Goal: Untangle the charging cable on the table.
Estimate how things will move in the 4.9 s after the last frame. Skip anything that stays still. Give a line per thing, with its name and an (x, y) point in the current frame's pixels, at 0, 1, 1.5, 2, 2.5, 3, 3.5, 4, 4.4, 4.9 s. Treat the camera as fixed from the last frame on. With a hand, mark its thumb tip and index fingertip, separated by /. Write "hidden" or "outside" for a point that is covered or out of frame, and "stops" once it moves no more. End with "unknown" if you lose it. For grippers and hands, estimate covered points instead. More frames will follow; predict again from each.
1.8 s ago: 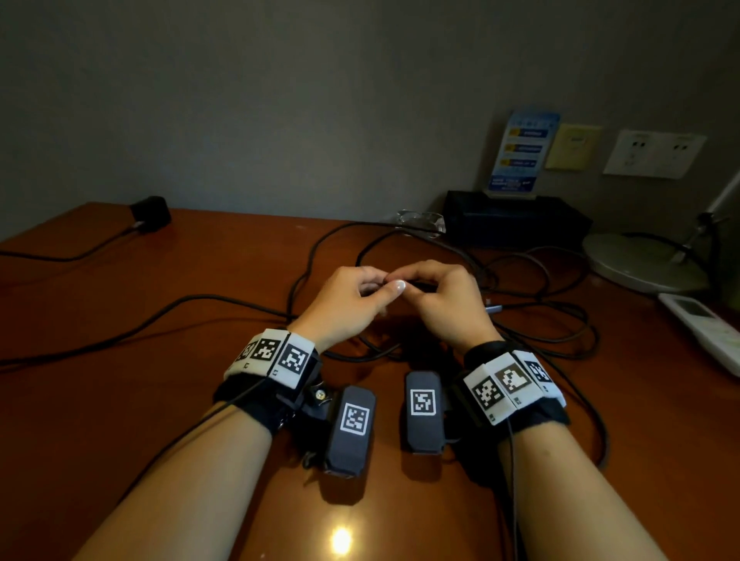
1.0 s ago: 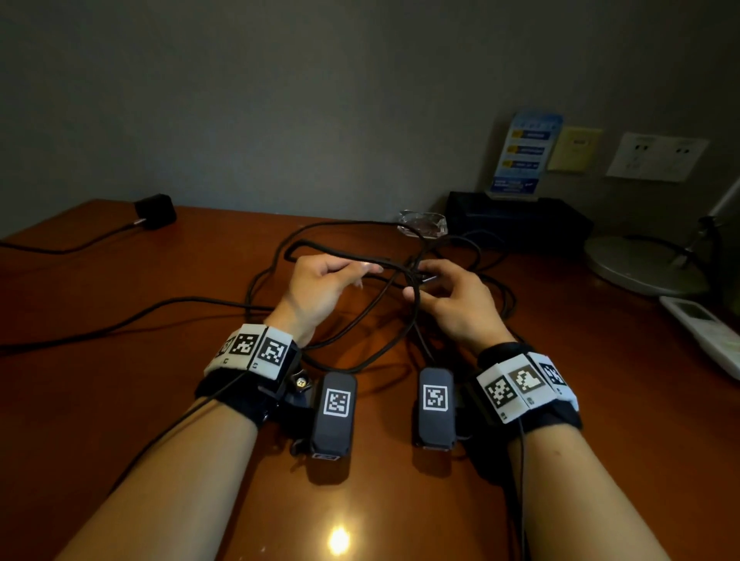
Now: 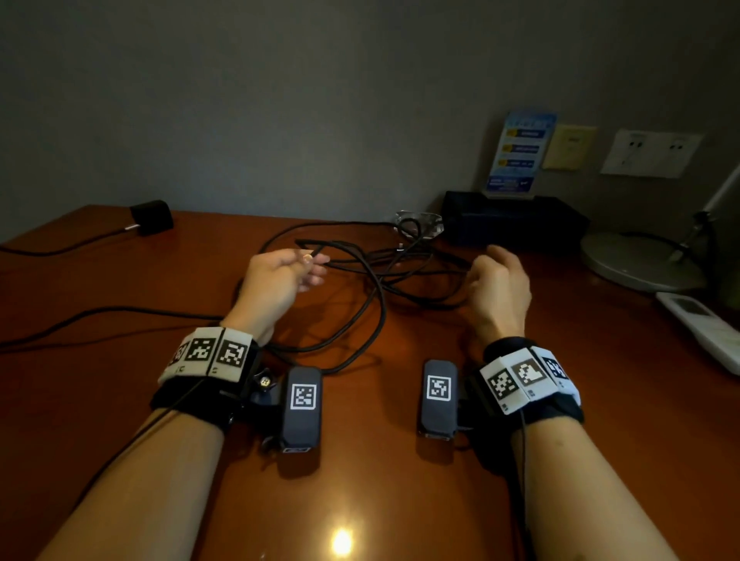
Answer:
black charging cable with plug: (382, 275) (404, 284) (403, 283) (412, 304) (383, 286) (391, 285) (399, 295) (396, 299) (393, 297) (379, 296)
left hand: (306, 258)/(326, 258) (357, 254)/(358, 273) (278, 233)/(292, 249) (339, 299)/(366, 303) (326, 226)/(352, 249) (351, 259)/(376, 275) (365, 275)/(382, 285) (340, 272)/(354, 273) (321, 251)/(332, 258) (314, 254)/(325, 262)
right hand: (470, 261)/(482, 238) (429, 273)/(427, 266) (529, 257)/(530, 247) (471, 252)/(472, 236) (444, 286)/(435, 281) (406, 270)/(404, 235) (433, 259)/(427, 258) (445, 258)/(437, 254) (418, 266)/(413, 261) (372, 339)/(366, 340)

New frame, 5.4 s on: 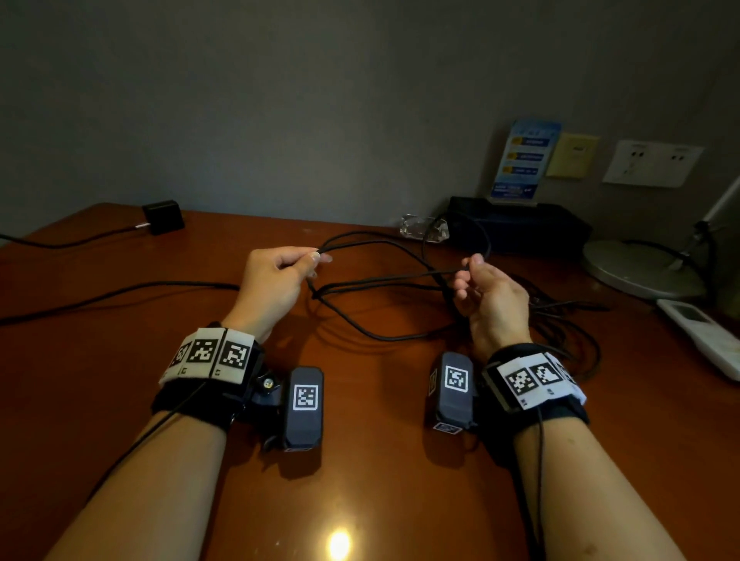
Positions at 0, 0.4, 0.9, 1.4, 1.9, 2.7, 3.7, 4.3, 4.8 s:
black charging cable with plug: (399, 280) (413, 276) (405, 282) (418, 293) (419, 279) (391, 269) (392, 285) (402, 290) (400, 269)
left hand: (313, 250)/(325, 247) (238, 218)/(257, 215) (211, 243)/(225, 232) (227, 230)/(239, 225) (369, 267)/(401, 262) (283, 210)/(297, 221) (307, 254)/(298, 264) (362, 247)/(359, 253) (402, 277)/(398, 278)
right hand: (473, 258)/(463, 263) (466, 273)/(459, 283) (442, 280)/(442, 256) (425, 303)/(429, 293) (419, 280)/(427, 270) (411, 289)/(422, 259) (440, 264)/(434, 271) (432, 258)/(426, 274) (399, 273)/(402, 293)

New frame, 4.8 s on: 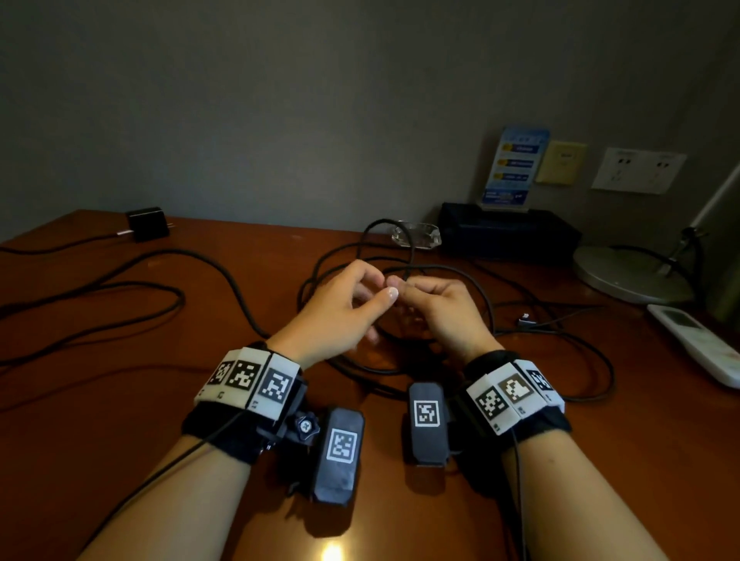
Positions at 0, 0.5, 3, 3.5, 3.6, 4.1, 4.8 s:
black charging cable with plug: (393, 278) (398, 284) hidden (435, 321) (427, 304) (387, 298) (369, 324)
left hand: (396, 286)/(391, 287) (266, 243)/(261, 249) (341, 301)/(347, 280) (410, 339)/(429, 316) (410, 329)/(422, 312) (355, 270)/(315, 303) (344, 282)/(307, 303)
right hand: (392, 282)/(396, 302) (471, 292)/(474, 286) unknown

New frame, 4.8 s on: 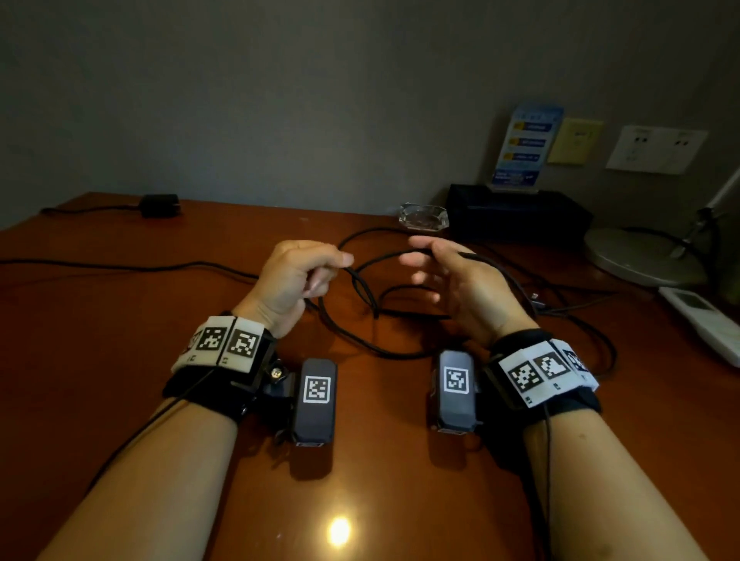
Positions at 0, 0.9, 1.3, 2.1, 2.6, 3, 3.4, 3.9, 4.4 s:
black charging cable with plug: (376, 303) (391, 303) (388, 308) (385, 282) (391, 281) (404, 265) (391, 262) (361, 286) (368, 293)
left hand: (351, 260)/(315, 281) (251, 207)/(272, 228) (246, 211)/(267, 229) (250, 221)/(268, 236) (330, 260)/(364, 234) (394, 305)/(403, 272) (391, 268)/(398, 280) (314, 256)/(322, 251) (300, 253)/(301, 252)
right hand: (434, 243)/(410, 242) (461, 253)/(457, 243) (426, 317)/(412, 307) (442, 289)/(437, 285) (434, 283)/(434, 284) (396, 287)/(392, 298) (375, 298)/(368, 276) (417, 272)/(387, 270) (448, 260)/(417, 249)

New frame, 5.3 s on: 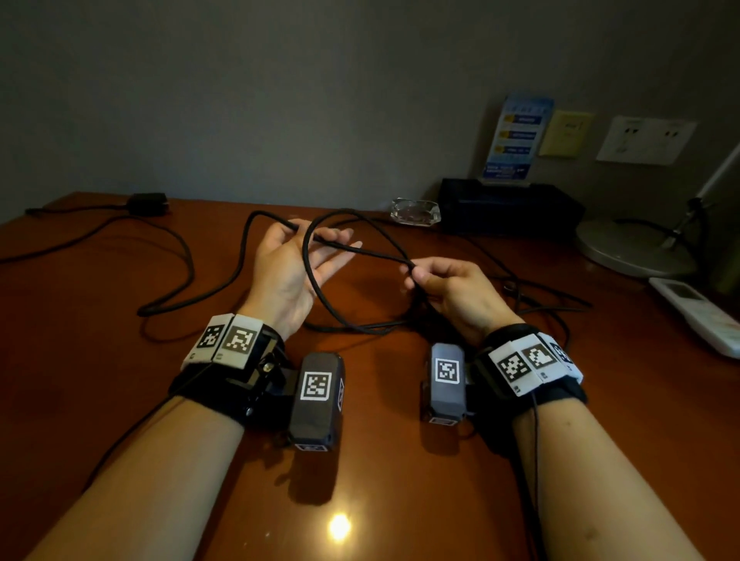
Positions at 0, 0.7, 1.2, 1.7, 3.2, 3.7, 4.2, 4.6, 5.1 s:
black charging cable with plug: (370, 254) (375, 244) (387, 244) (386, 268) (373, 256) (372, 247) (339, 257) (374, 299) (391, 245)
left hand: (316, 228)/(310, 221) (252, 239)/(252, 231) (363, 255)/(338, 207) (358, 245)/(369, 266) (306, 207)/(322, 227) (380, 242)/(370, 266) (288, 213)/(305, 226) (355, 228)/(359, 226) (385, 240)/(404, 246)
right hand: (411, 274)/(400, 273) (505, 234)/(502, 228) (424, 241)/(418, 240) (437, 241)/(427, 242) (410, 269)/(408, 273) (393, 283)/(397, 266) (439, 277)/(430, 278) (414, 257)/(416, 257) (429, 260)/(426, 227)

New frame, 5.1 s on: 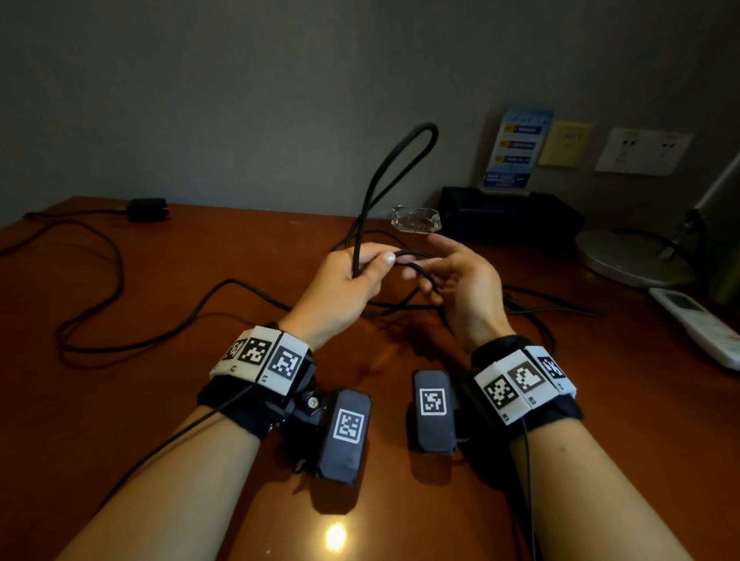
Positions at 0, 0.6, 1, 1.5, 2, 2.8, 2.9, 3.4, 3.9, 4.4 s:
black charging cable with plug: (393, 254) (359, 263) (357, 265) (381, 262) (360, 258) (361, 259) (354, 260) (368, 260) (374, 255) (350, 262)
left hand: (387, 249)/(407, 256) (310, 219)/(327, 236) (319, 224)/(338, 240) (367, 239)/(366, 265) (285, 223)/(290, 223) (282, 223)/(302, 234) (263, 223)/(285, 235) (336, 227)/(348, 243) (377, 247)/(379, 273) (274, 222)/(302, 230)
right hand: (431, 269)/(428, 236) (413, 267)/(432, 250) (400, 283)/(397, 273) (378, 281)/(382, 300) (417, 272)/(430, 295) (389, 277)/(396, 302) (396, 278)/(394, 300) (385, 282)/(380, 293) (388, 275)/(376, 277) (401, 282)/(393, 291)

